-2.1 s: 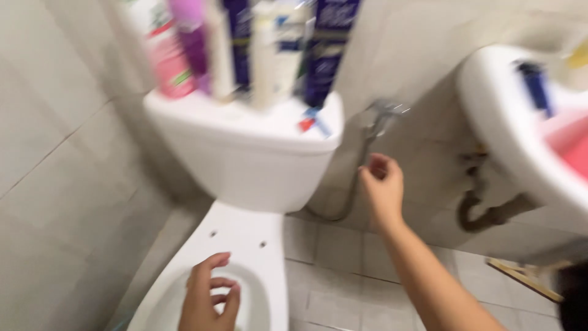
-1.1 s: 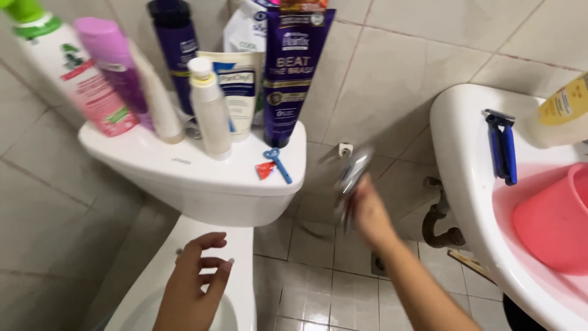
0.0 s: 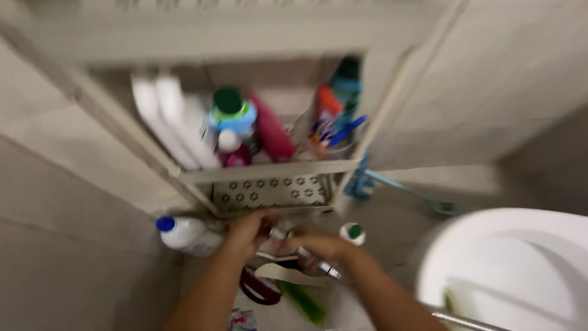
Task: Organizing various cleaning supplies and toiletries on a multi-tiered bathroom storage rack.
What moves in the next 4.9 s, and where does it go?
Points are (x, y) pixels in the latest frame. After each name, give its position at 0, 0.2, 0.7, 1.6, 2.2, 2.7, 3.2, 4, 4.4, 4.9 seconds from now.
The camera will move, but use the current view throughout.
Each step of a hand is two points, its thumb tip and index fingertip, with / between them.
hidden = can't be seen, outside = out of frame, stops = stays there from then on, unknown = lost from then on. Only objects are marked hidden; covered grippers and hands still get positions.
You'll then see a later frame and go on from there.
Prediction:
chrome bidet sprayer: (301, 250) (302, 225) (286, 218) (300, 201) (295, 213) (294, 218) (298, 214) (298, 219) (285, 213) (276, 217)
left hand: (268, 211)/(274, 215) (278, 201)/(283, 201) (281, 187)/(282, 183) (292, 190)/(300, 188) (300, 197)/(303, 198) (301, 203)/(303, 203) (303, 196)/(305, 198) (292, 196)/(298, 202) (286, 192)/(286, 202) (281, 196)/(283, 202)
right hand: (282, 246)/(281, 247) (284, 219)/(286, 227) (284, 220)/(283, 225) (304, 175)/(304, 187) (283, 182)/(276, 188) (292, 170)/(294, 183) (295, 191)/(284, 191) (297, 195)/(305, 203) (294, 193)/(295, 207) (276, 210)/(276, 217)

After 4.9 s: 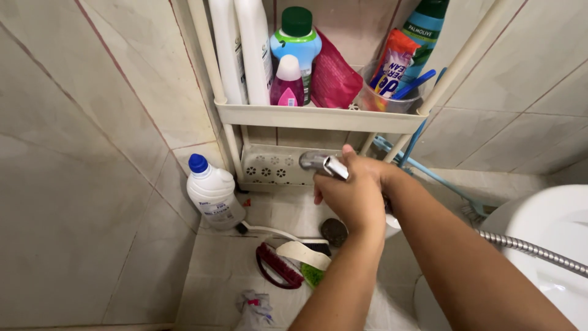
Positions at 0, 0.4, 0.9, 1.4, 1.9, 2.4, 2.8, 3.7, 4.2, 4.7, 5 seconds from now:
chrome bidet sprayer: (338, 171) (330, 180) (329, 180) (364, 197) (365, 195) (351, 187) (338, 187) (347, 156) (356, 155) (351, 165) (342, 163)
left hand: (345, 150)/(339, 165) (339, 152)/(335, 169) (338, 154)/(332, 177) (348, 163)/(363, 183) (341, 163)/(357, 180) (342, 165)/(346, 172) (343, 160)/(343, 177) (346, 146)/(343, 158) (310, 151)/(315, 157) (269, 194)/(266, 178) (306, 193)/(306, 181)
right hand: (325, 177)/(322, 188) (328, 162)/(320, 184) (320, 171)/(313, 191) (373, 180)/(368, 187) (398, 174)/(388, 178) (363, 182)/(366, 190) (340, 185)/(343, 195) (337, 134)/(353, 175) (341, 138)/(362, 166) (338, 148)/(355, 178) (333, 162)/(353, 180)

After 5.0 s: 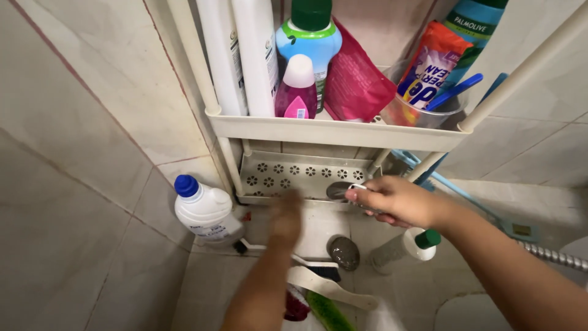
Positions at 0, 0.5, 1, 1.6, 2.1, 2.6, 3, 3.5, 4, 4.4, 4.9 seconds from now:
chrome bidet sprayer: (360, 193) (396, 191) (391, 190) (396, 178) (387, 199) (401, 206) (429, 226) hidden hidden hidden hidden
left hand: (310, 211)/(310, 196) (337, 198)/(345, 189) (338, 181)/(341, 182) (281, 210)/(284, 212) (275, 211)/(281, 211) (276, 212)/(282, 212) (296, 215)/(302, 215) (450, 209)/(442, 214) unknown
right hand: (349, 192)/(372, 214) (381, 180)/(402, 204) (374, 170)/(402, 203) (396, 156)/(395, 197) (364, 194)/(398, 220) (374, 182)/(421, 211) (419, 260)/(429, 215) outside unknown

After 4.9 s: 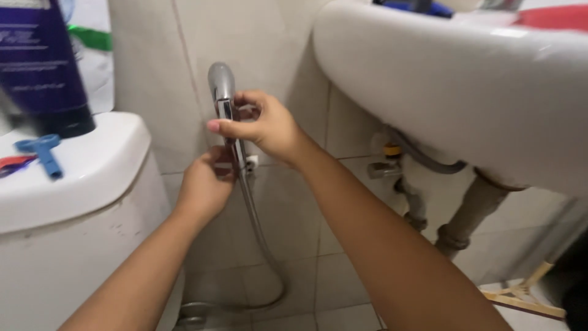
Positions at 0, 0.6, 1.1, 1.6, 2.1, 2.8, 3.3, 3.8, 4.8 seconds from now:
chrome bidet sprayer: (227, 109) (227, 129) (246, 130) hidden hidden hidden hidden hidden hidden
left hand: (229, 171)/(231, 155) (228, 162)/(228, 156) (221, 255)/(229, 231) unknown
right hand: (215, 127)/(221, 109) (216, 149)/(222, 130) (242, 146)/(267, 122) unknown

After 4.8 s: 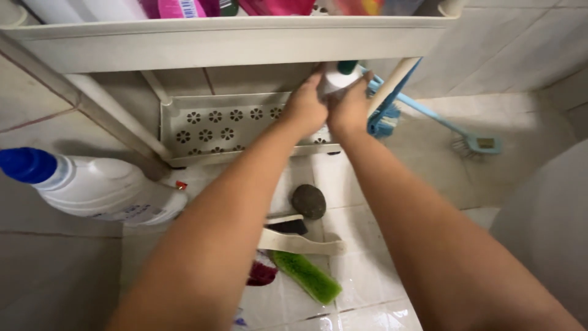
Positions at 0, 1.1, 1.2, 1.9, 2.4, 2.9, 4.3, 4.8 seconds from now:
maroon scrub brush: (262, 272) (262, 272) (262, 272) (240, 263) (220, 223) (215, 102) (200, 117) (200, 117)
cream curved-handle scrubber: (296, 244) (296, 244) (296, 244) (296, 244) (296, 244) (296, 244) (307, 262) (300, 253)
left hand: (325, 101)/(321, 65) (220, 230)/(228, 219) (217, 231)/(225, 225) (229, 283)/(227, 277) (209, 240)/(213, 219) (195, 101)/(202, 96) (285, 259)/(295, 250) (262, 259)/(269, 249)
right hand: (356, 71)/(352, 72) (325, 253)/(317, 236) (324, 254)/(316, 237) (260, 302)/(249, 287) (257, 229)/(247, 216) (273, 145)/(261, 112) (337, 258)/(336, 244) (332, 253)/(326, 252)

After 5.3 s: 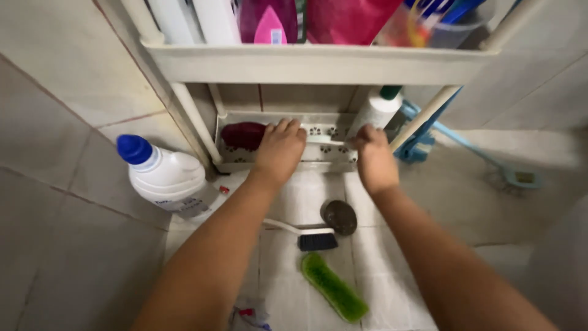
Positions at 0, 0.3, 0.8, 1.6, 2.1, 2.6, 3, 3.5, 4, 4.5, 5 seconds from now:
green bristle scrub brush: (334, 287) (334, 287) (334, 287) (328, 285) (321, 212) (315, 115) (318, 116) (309, 123) stops
white brush with black bristles: (283, 226) (283, 226) (283, 226) (283, 226) (283, 226) (283, 226) (283, 226) (283, 226) (283, 223) (304, 136) (317, 141)
left hand: (295, 145)/(299, 133) (299, 142)/(301, 140) (294, 153)/(300, 151) (316, 279)/(329, 268) (302, 212)/(313, 200) (301, 114)/(303, 108) (300, 116)/(305, 108) (276, 213)/(284, 201) (270, 229)/(273, 220) (304, 140)/(306, 135) (301, 138)/(302, 136)
right hand: (362, 151)/(349, 143) (357, 153)/(347, 143) (358, 189)/(355, 160) (327, 305)/(338, 271) (330, 228)/(338, 198) (326, 150)/(323, 114) (333, 164)/(332, 132) (318, 216)/(315, 202) (297, 234)/(294, 224) (335, 146)/(333, 141) (338, 147)/(328, 136)

